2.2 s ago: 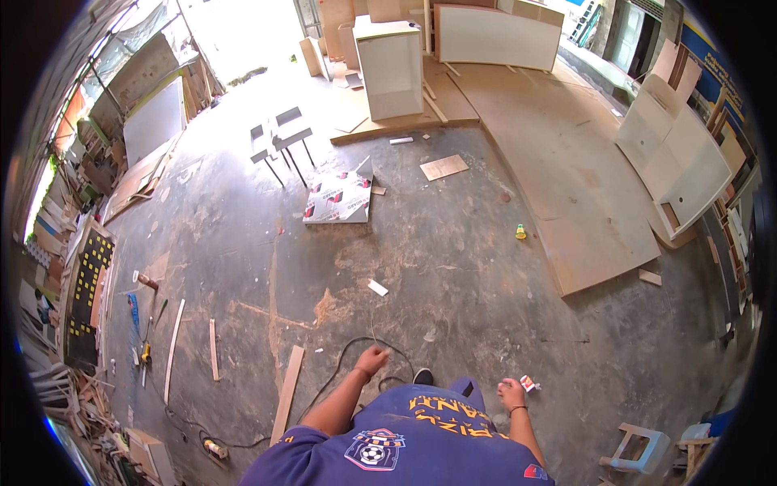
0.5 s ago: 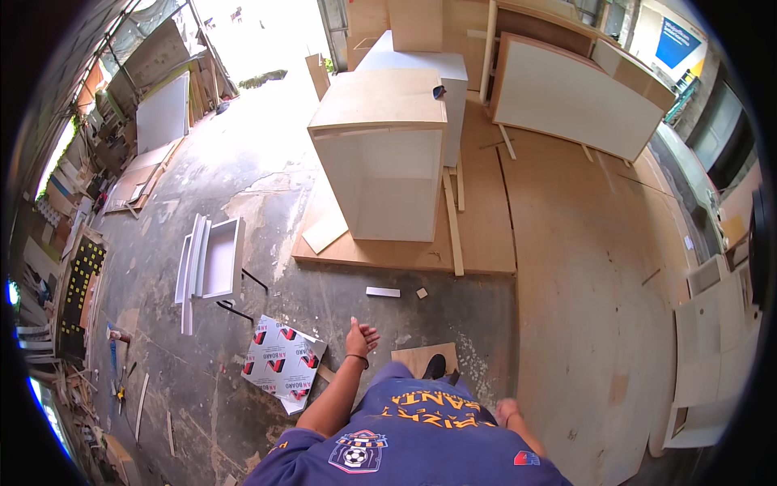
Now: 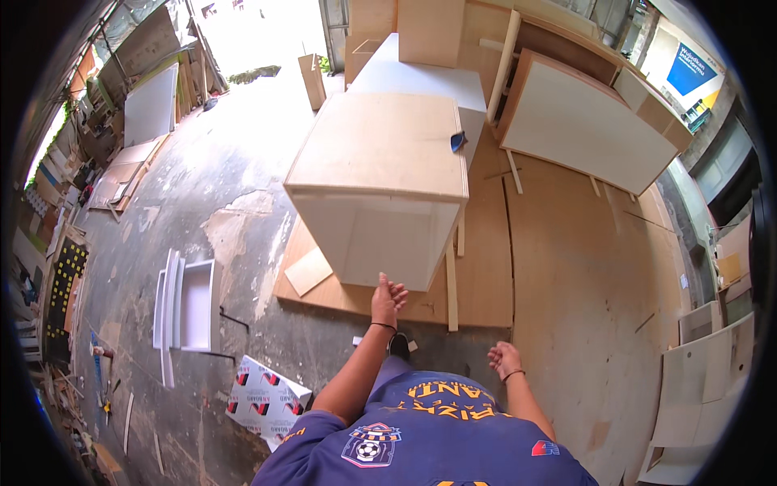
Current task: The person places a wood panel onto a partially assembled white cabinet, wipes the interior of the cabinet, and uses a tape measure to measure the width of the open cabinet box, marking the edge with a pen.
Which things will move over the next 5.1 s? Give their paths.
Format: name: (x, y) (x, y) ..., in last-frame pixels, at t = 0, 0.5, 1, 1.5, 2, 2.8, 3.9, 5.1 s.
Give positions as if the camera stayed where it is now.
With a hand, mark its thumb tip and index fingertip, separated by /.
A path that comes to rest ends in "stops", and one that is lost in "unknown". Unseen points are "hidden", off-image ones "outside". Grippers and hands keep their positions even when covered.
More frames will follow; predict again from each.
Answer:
plywood cabinet box with white interior: (379, 182) (379, 182) (364, 204) (360, 204) (360, 204) (397, 221) (473, 248) (488, 283)
small blue sandpaper piece: (458, 142) (458, 142) (462, 132) hidden hidden (463, 218) stops
left hand: (381, 275)/(394, 282) (434, 210)/(436, 219) (421, 223)/(421, 228) (419, 234)/(414, 247) (432, 229)/(430, 240) (467, 273)/(459, 281) (542, 335)/(530, 338) (514, 325)/(495, 337)
right hand: (501, 343)/(499, 342) (479, 180)/(485, 168) (468, 134)/(465, 129) (437, 118)/(438, 111) (445, 124)/(444, 106) (499, 155)/(501, 138) (593, 233)/(596, 214) (544, 129)/(542, 149)

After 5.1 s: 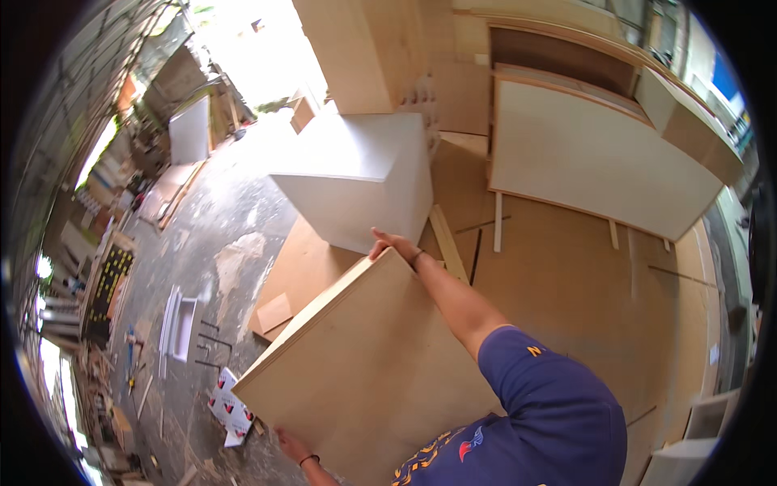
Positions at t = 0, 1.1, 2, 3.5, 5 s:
plywood cabinet box with white interior: (370, 371) (447, 484) outside outside outside
left hand: (276, 428)/(281, 427) outside outside outside outside
right hand: (374, 229)/(374, 257) (566, 347)/(549, 357) outside unknown

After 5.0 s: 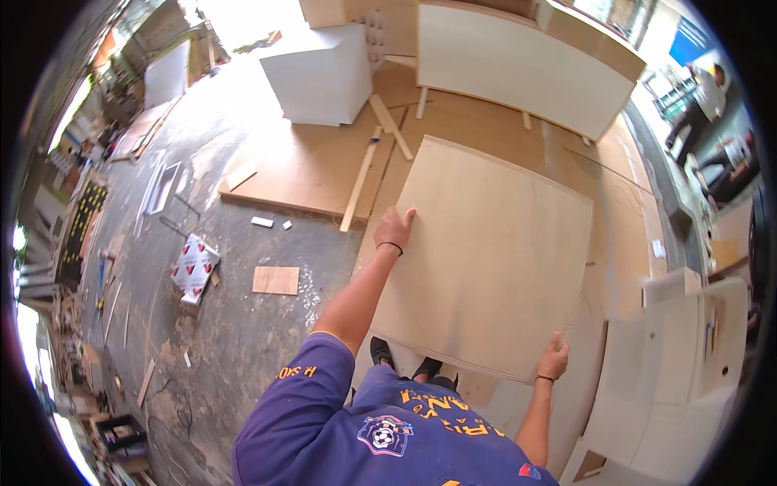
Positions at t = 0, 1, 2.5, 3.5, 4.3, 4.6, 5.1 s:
plywood cabinet box with white interior: (486, 261) (480, 238) (441, 235) (456, 240) (461, 228) (453, 231) (456, 239)
left hand: (414, 211)/(394, 218) (376, 207)/(374, 213) (388, 228)/(406, 248) (404, 205)/(414, 222) (399, 205)/(409, 223) (391, 231)/(403, 246) (388, 232)/(400, 250)
right hand: (556, 334)/(561, 345) (557, 285)/(563, 293) (580, 288)/(587, 298) (580, 287)/(589, 294) (580, 294)/(587, 302) (570, 288)/(579, 293) (571, 290)/(576, 299)

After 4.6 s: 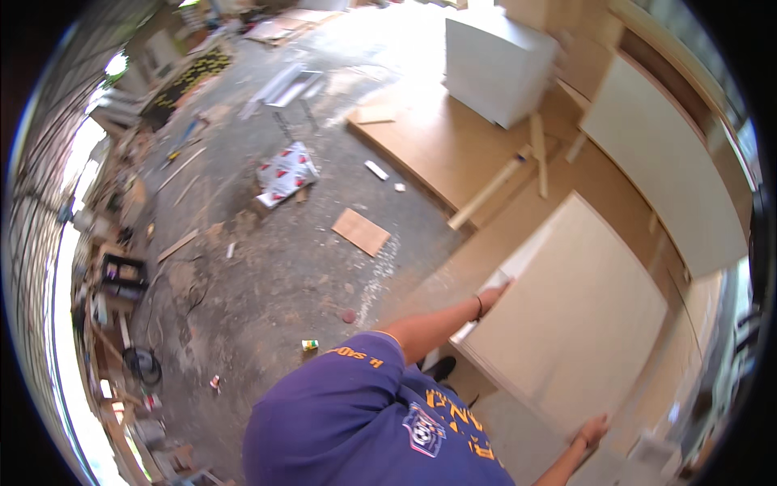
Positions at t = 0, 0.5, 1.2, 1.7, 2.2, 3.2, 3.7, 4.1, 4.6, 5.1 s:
plywood cabinet box with white interior: (565, 316) (560, 325) (454, 213) (351, 194) stops
left hand: (513, 280)/(510, 296) (508, 278)/(504, 296) (455, 319)/(458, 330) (390, 266)/(391, 276) (346, 304)/(346, 315) (315, 307)/(306, 313) (316, 318)/(317, 326) stops
right hand: (606, 414)/(607, 421) (605, 415)/(602, 423) (474, 309)/(496, 299) (463, 288)/(487, 275) (497, 250)/(521, 242) (560, 269)/(565, 262) (536, 262)/(543, 257) (535, 258)/(544, 253) stops

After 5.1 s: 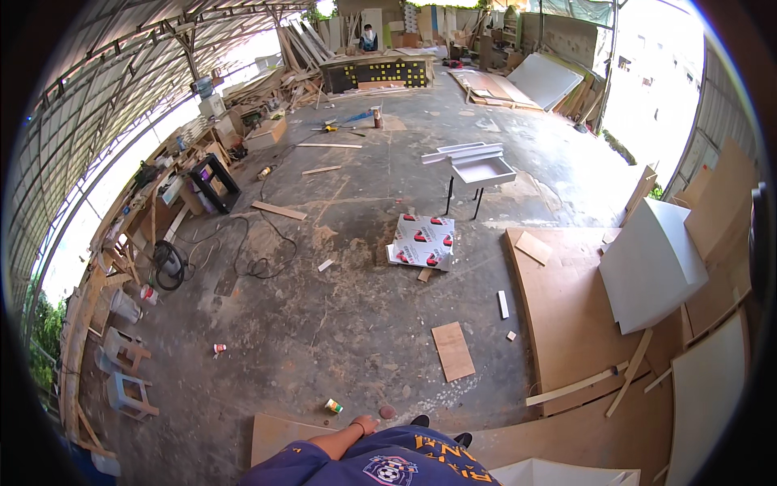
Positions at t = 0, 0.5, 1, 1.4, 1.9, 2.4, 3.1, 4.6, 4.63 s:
left hand: (380, 420)/(370, 418) (378, 420)/(368, 416) (378, 420)/(367, 415) (377, 421)/(366, 416) (375, 419)/(364, 413) (465, 399)/(465, 389) (610, 467)/(632, 464) unknown

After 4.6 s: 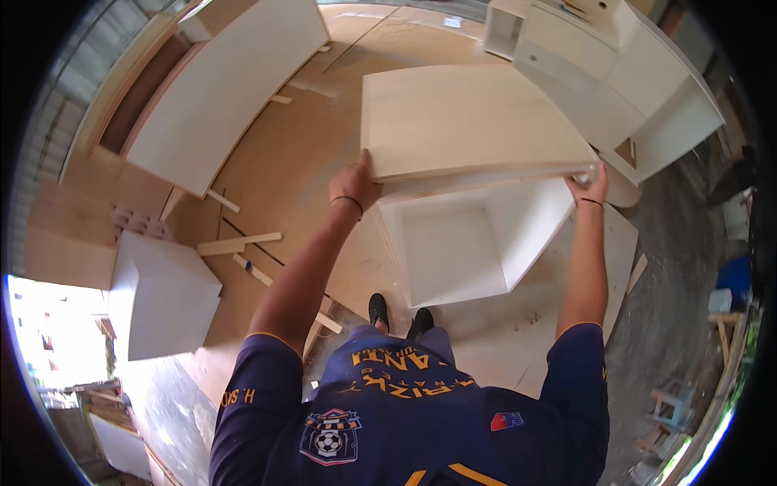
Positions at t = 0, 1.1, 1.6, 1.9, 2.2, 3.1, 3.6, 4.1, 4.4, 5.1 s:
plywood cabinet box with white interior: (476, 180) (396, 107) (423, 92) (428, 93) (432, 101) (396, 119) (384, 135) (389, 145) (387, 150) (396, 177)
left hand: (373, 181)/(362, 153) (374, 90)/(374, 82) (367, 68)/(369, 61) (365, 59)/(368, 56) (356, 59)/(355, 60) (301, 132)/(301, 134) (292, 163)/(292, 165) (289, 163)/(289, 165) (289, 166)/(288, 169) (286, 189)/(285, 192)
right hand: (601, 163)/(589, 159) (377, 215)/(402, 203) (384, 186)/(388, 185) (385, 187)/(387, 187) (383, 172)/(384, 172) (367, 185)/(370, 189) (365, 208)/(366, 211) (362, 209)/(362, 213) (364, 209)/(364, 213) (351, 222)/(361, 231)

